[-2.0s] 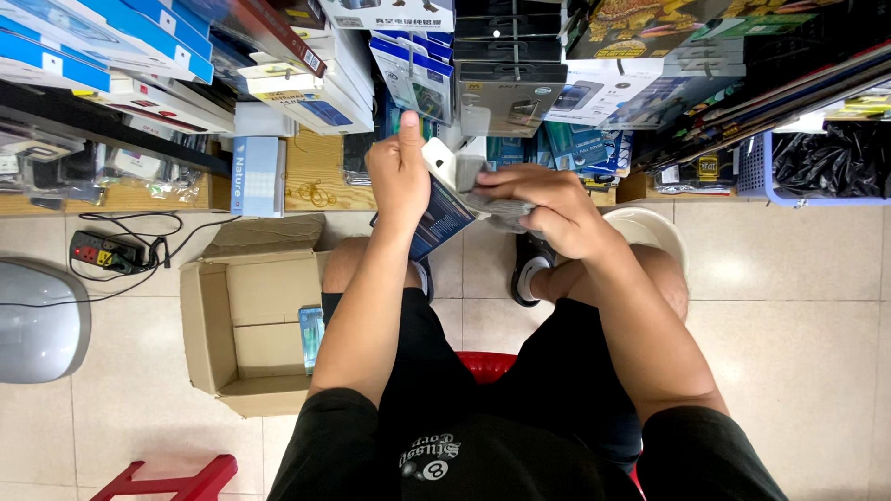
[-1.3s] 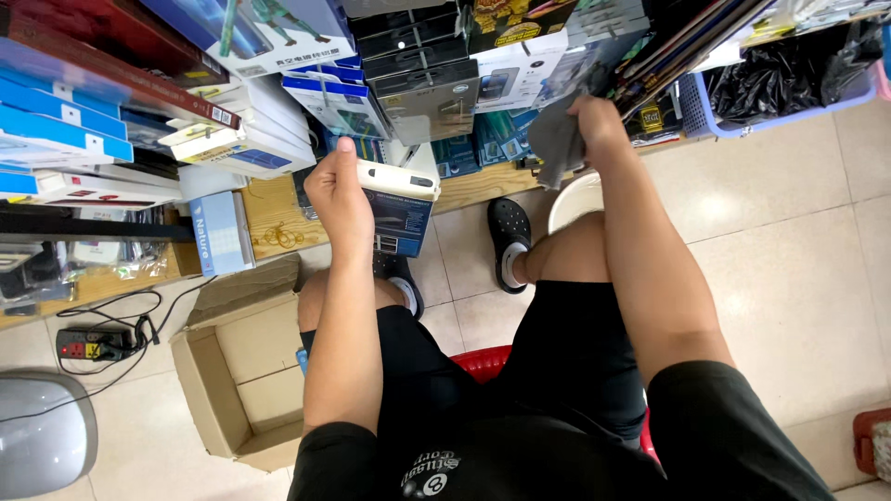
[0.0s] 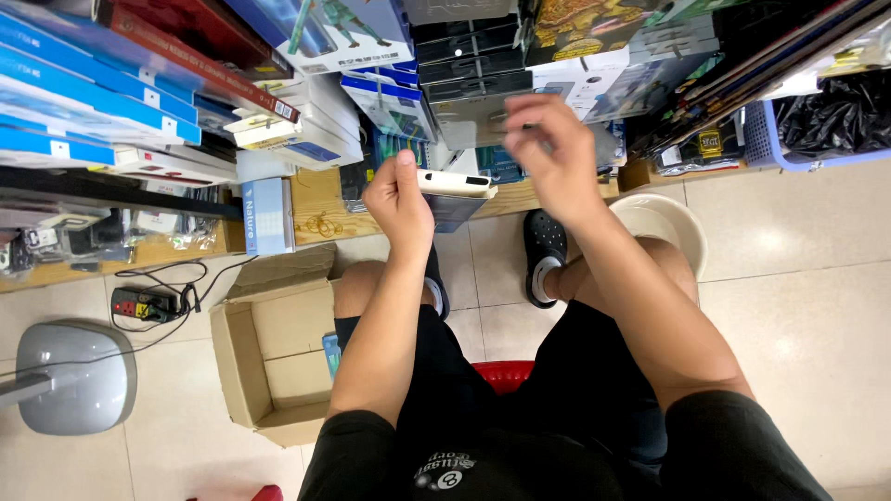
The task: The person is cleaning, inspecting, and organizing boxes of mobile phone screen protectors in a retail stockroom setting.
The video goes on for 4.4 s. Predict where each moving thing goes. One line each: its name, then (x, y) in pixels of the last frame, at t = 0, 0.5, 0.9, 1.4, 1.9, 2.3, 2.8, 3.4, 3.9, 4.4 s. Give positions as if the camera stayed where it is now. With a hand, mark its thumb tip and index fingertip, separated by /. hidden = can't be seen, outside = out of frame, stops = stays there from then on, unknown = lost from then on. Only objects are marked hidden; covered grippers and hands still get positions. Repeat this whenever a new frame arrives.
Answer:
dark blue screen protector box: (452, 200) (425, 195) (420, 162) (399, 177) (388, 193) (357, 174) (344, 226) (305, 170) (342, 168) (462, 135)
clear plastic tray with screen protector: hidden hidden hidden hidden hidden hidden (475, 215) (460, 163) (530, 147) (609, 130)
left hand: (403, 158)/(411, 191) (371, 193)/(414, 199) (362, 174)/(340, 145) (331, 189)/(237, 179) (368, 242)/(244, 273) (386, 148)/(267, 115) (371, 197)/(296, 108) (313, 224)/(310, 125) (331, 203)/(344, 132) (484, 210)/(431, 119)
right hand: (510, 135)/(505, 130) (473, 200)/(454, 212) (493, 191)/(475, 195) (498, 201)/(503, 207) (476, 212)/(473, 183) (471, 236)/(464, 197) (478, 200)/(454, 191) (515, 156)/(490, 141) (566, 172)/(550, 83) (695, 112)/(579, 73)

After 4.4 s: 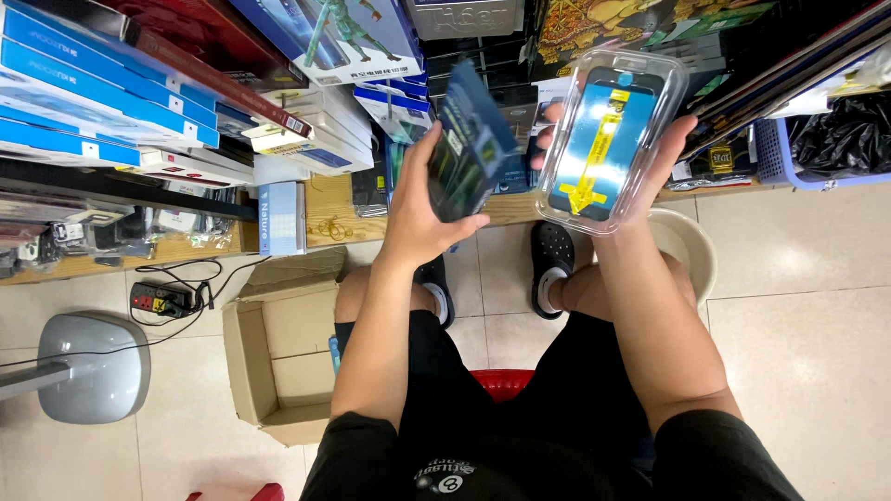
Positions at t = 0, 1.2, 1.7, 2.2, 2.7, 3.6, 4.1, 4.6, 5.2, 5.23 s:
dark blue screen protector box: (466, 143) (459, 193) (453, 271) (489, 309) (489, 294) (510, 260) (482, 271) (324, 221) (362, 187) (363, 186)
clear plastic tray with screen protector: (607, 142) (595, 123) (588, 127) (567, 169) (674, 122) (649, 108) (635, 112) (620, 113) (563, 133) (562, 133)
left hand: (485, 216)/(436, 128) (446, 215)/(479, 176) (429, 298)/(466, 229) (473, 287)/(473, 252) (502, 308)/(480, 288) (496, 230)/(495, 240) (476, 220)/(475, 222) (297, 212)/(298, 218) (350, 182)/(338, 169) (352, 182)/(339, 168)
right hand: (690, 126)/(579, 86) (662, 97)/(568, 75) (650, 100)/(553, 82) (643, 162)/(567, 136) (770, 126)/(655, 66) (724, 92)/(612, 62) (710, 95)/(605, 67) (687, 91)/(589, 62) (639, 101)/(531, 93) (636, 102)/(528, 95)

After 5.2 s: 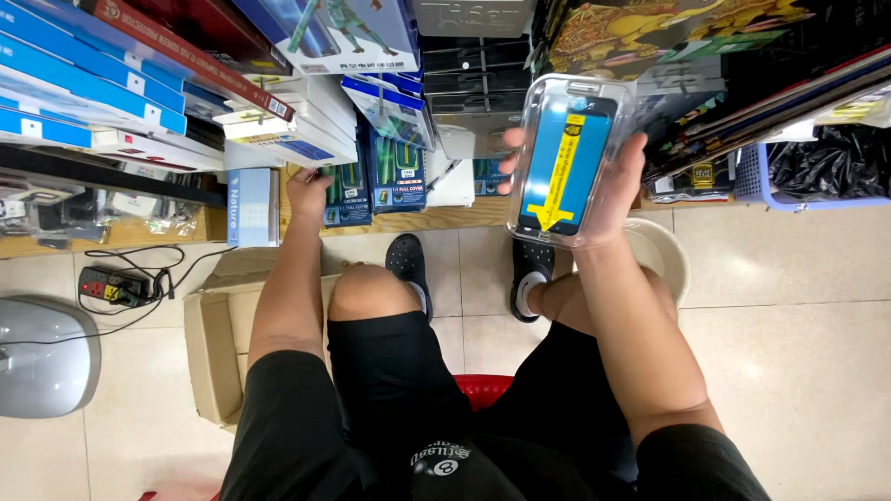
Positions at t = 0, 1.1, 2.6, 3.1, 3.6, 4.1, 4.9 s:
clear plastic tray with screen protector: (568, 160) (502, 202) (426, 178) (406, 173) (406, 173) (398, 176) (411, 179)
left hand: (333, 180)/(320, 164) (461, 186)/(512, 174) (373, 185)/(452, 148) (347, 181)/(430, 136) (358, 195)/(424, 137) (340, 192)/(417, 137) (353, 183)/(410, 133)
right hand: (649, 137)/(535, 116) (542, 157)/(529, 132) (436, 284)/(425, 219) (436, 285)/(417, 232) (438, 280)/(425, 222) (442, 273)/(427, 220) (459, 261)/(446, 221)

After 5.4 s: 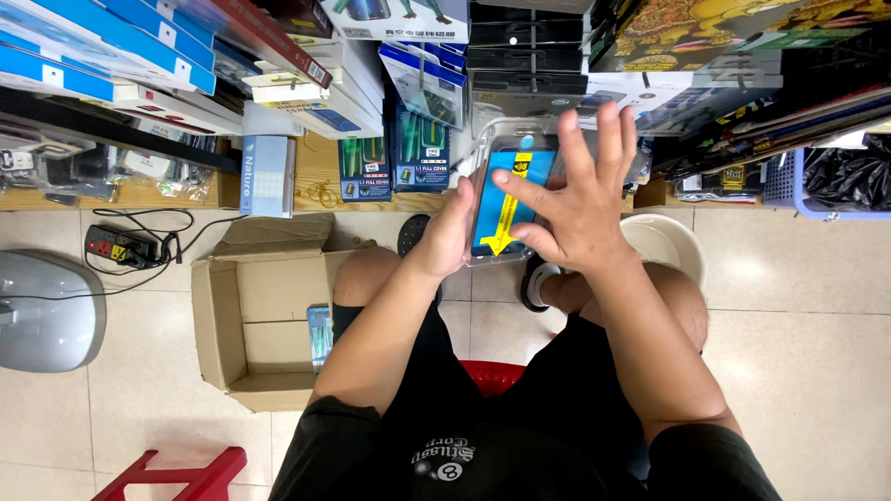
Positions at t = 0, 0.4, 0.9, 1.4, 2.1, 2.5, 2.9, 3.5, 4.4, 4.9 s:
clear plastic tray with screen protector: (511, 191) (507, 184) (529, 196) (555, 173) (506, 192) (522, 204) (486, 178) (483, 176) (461, 164) (507, 191)
left hand: (465, 176)/(536, 158) (462, 167)/(526, 151) (493, 183)/(548, 166) (580, 229)/(540, 138) (448, 200)/(532, 149) (497, 201)/(526, 145) (441, 164)/(502, 140) (436, 152)/(504, 132) (416, 136)/(459, 96) (472, 175)/(505, 130)
right hand: (512, 237)/(489, 178) (506, 234)/(499, 159) (542, 158)/(572, 119) (585, 127)/(592, 122) (606, 186)/(600, 121) (513, 229)/(518, 149) (473, 270)/(455, 196) (494, 262)/(465, 212) (499, 263)/(468, 232) (539, 194)/(531, 126)

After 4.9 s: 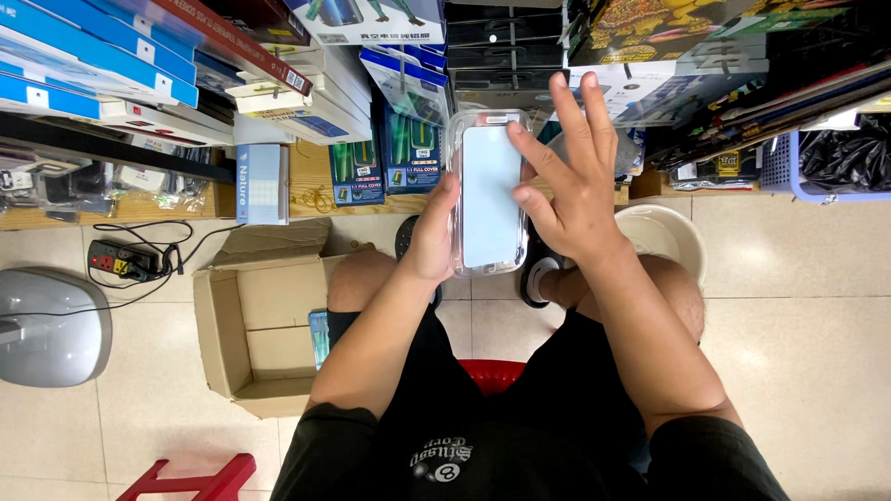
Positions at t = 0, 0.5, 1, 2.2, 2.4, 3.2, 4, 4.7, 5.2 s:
clear plastic tray with screen protector: (490, 192) (490, 191) (411, 155) (489, 149) (493, 152) (498, 128) (504, 125) (507, 188) (516, 171)
left hand: (453, 177)/(487, 131) (464, 188)/(487, 127) (386, 174)/(397, 107) (405, 163)/(412, 152) (411, 170)/(418, 162) (416, 144)/(417, 135) (415, 162)/(411, 123) (407, 237)/(405, 204) (452, 220)/(403, 177)
right hand: (520, 194)/(510, 126) (510, 198)/(515, 119) (460, 241)/(451, 186) (559, 129)/(551, 122) (564, 131)/(551, 120) (584, 122)/(583, 114) (593, 124)/(600, 95) (608, 183)/(596, 138) (603, 149)/(595, 103)

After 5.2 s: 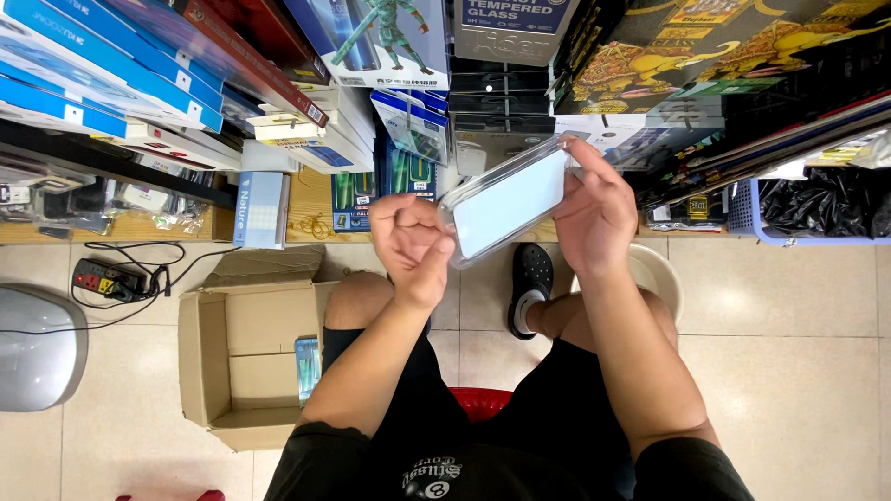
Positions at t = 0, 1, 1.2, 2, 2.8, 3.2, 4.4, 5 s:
dark blue screen protector box: (354, 199) (354, 199) (354, 199) (354, 199) (354, 199) (354, 199) (355, 195) (258, 253)
clear plastic tray with screen protector: (510, 199) (492, 205) (491, 215) (483, 199) (495, 204) (483, 204) (505, 175) (476, 186)
left hand: (451, 239)/(409, 199) (458, 221)/(491, 167) (458, 216)/(496, 180) (445, 198)/(477, 167) (487, 232)/(496, 186) (450, 188)/(474, 168) (345, 216)/(332, 216) (284, 315)/(263, 298)
right hand: (586, 184)/(578, 145) (528, 186)/(520, 187) (527, 192)/(525, 199) (527, 177)/(522, 189) (521, 173)/(514, 185) (515, 199)/(515, 208) (535, 160)/(533, 165) (514, 171)/(515, 178)

